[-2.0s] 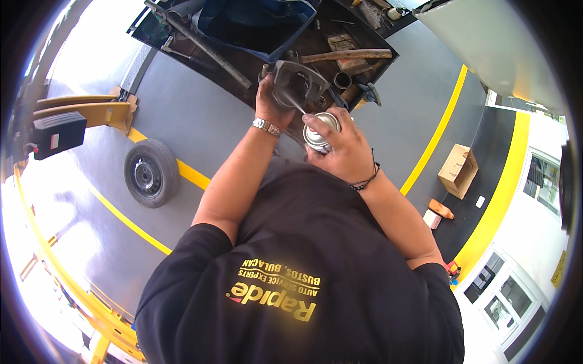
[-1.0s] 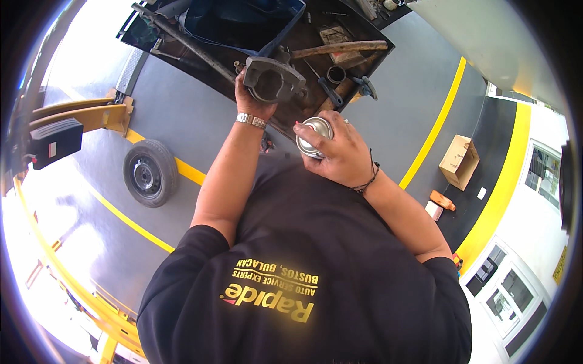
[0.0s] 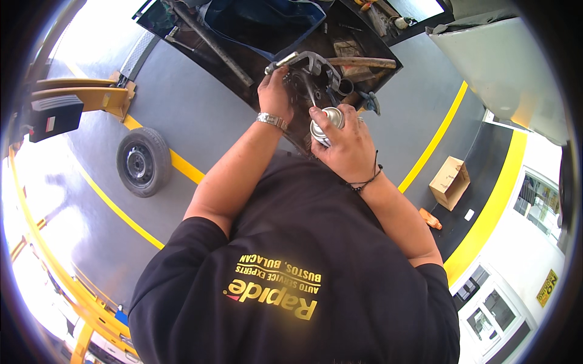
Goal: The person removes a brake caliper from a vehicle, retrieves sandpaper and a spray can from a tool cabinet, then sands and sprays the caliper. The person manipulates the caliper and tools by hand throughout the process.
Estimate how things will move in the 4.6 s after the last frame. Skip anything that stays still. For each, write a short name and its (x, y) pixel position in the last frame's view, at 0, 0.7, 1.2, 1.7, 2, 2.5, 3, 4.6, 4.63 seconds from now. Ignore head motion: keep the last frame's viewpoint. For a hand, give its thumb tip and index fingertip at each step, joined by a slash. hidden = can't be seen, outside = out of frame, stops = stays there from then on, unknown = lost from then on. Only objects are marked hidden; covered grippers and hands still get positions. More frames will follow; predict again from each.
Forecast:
grey metal brake caliper: (305, 76) (300, 75) (292, 84) (266, 90) (263, 91) (260, 89) (259, 95) (309, 91) (310, 89)
aerosol spray can with red nozzle: (327, 126) (326, 137) (335, 145) (331, 145) (333, 134) (328, 136) (351, 115) (334, 34) (334, 34)
left hand: (282, 68)/(287, 66) (274, 67)/(286, 61) (271, 78)/(296, 76) (259, 78)/(287, 82) (259, 77)/(284, 81) (257, 79)/(280, 81) (242, 89)/(268, 83) (290, 83)/(300, 83) (289, 82)/(300, 83)
right hand: (318, 136)/(312, 109) (315, 151)/(313, 122) (324, 157)/(320, 133) (323, 158)/(320, 135) (322, 148)/(322, 123) (315, 152)/(315, 125) (334, 127)/(350, 93) (312, 79)/(308, 71) (312, 74)/(309, 69)

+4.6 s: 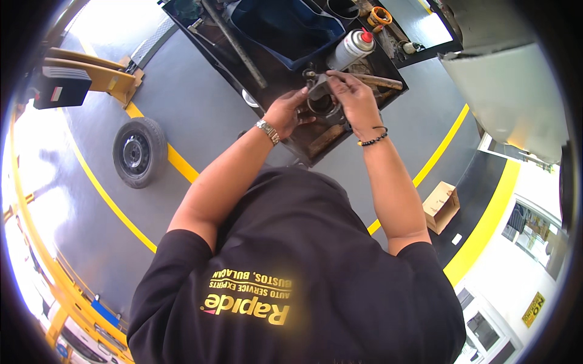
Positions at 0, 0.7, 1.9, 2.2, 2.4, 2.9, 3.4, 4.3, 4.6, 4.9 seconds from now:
grey metal brake caliper: (322, 96) (336, 106) (329, 96) (335, 99) (338, 107) (333, 116) (330, 122) (316, 104) (311, 95) (312, 89)
left hand: (303, 86)/(312, 89) (302, 99)/(311, 95) (323, 96)/(331, 68) (329, 116)/(347, 89) (330, 124)/(350, 99) (327, 133)/(348, 112) (320, 133)/(346, 111) (313, 96)/(312, 77) (294, 77)/(312, 87) (293, 73)/(314, 84)
right hand: (328, 81)/(324, 77) (365, 86)/(355, 84) (334, 131)/(343, 90) (332, 125)/(341, 108) (330, 129)/(342, 117) (325, 140)/(337, 128) (322, 139)/(334, 127) (315, 142)/(333, 111) (324, 119)/(336, 90) (327, 112)/(335, 78)

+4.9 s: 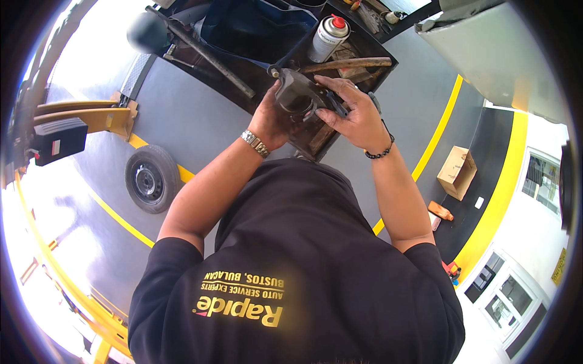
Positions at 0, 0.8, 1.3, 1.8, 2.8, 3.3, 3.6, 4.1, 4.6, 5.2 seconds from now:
grey metal brake caliper: (298, 94) (316, 102) (317, 105) (313, 104) (292, 109) (291, 101) (279, 105) (271, 84) (264, 76) (259, 86)
left hand: (276, 81)/(300, 85) (310, 110)/(314, 70) (329, 140)/(320, 81) (320, 126)/(312, 74) (221, 86)/(276, 63) (218, 87)/(272, 64) (214, 91)/(255, 77) (210, 84)/(255, 62) (198, 81)/(245, 51) (194, 89)/(225, 66)
right hand: (317, 116)/(317, 78) (326, 127)/(323, 100) (324, 116)/(328, 99) (324, 121)/(325, 101) (319, 202)/(319, 178) (270, 159)/(275, 128) (268, 158)/(266, 126) (290, 159)/(302, 135) (296, 144)/(275, 115) (258, 147)/(258, 116)

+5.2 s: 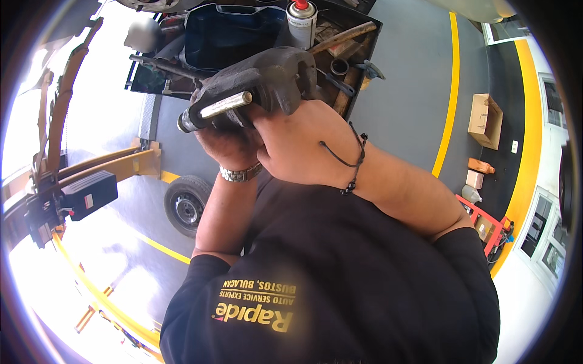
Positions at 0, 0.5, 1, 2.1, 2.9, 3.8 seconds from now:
grey metal brake caliper: (248, 89) (241, 92) (238, 72) (198, 114) (294, 90) (529, 188)
left hand: (188, 111)/(211, 82) (167, 117)/(188, 67) (175, 97)/(194, 66) (156, 154)/(168, 120) (265, 80)/(298, 72) (534, 164)/(533, 162)
right hand: (262, 145)/(251, 116) (334, 123)/(332, 118) (275, 129)/(277, 122) (273, 137)/(233, 127) (302, 150)/(296, 115) (469, 227)/(478, 217)

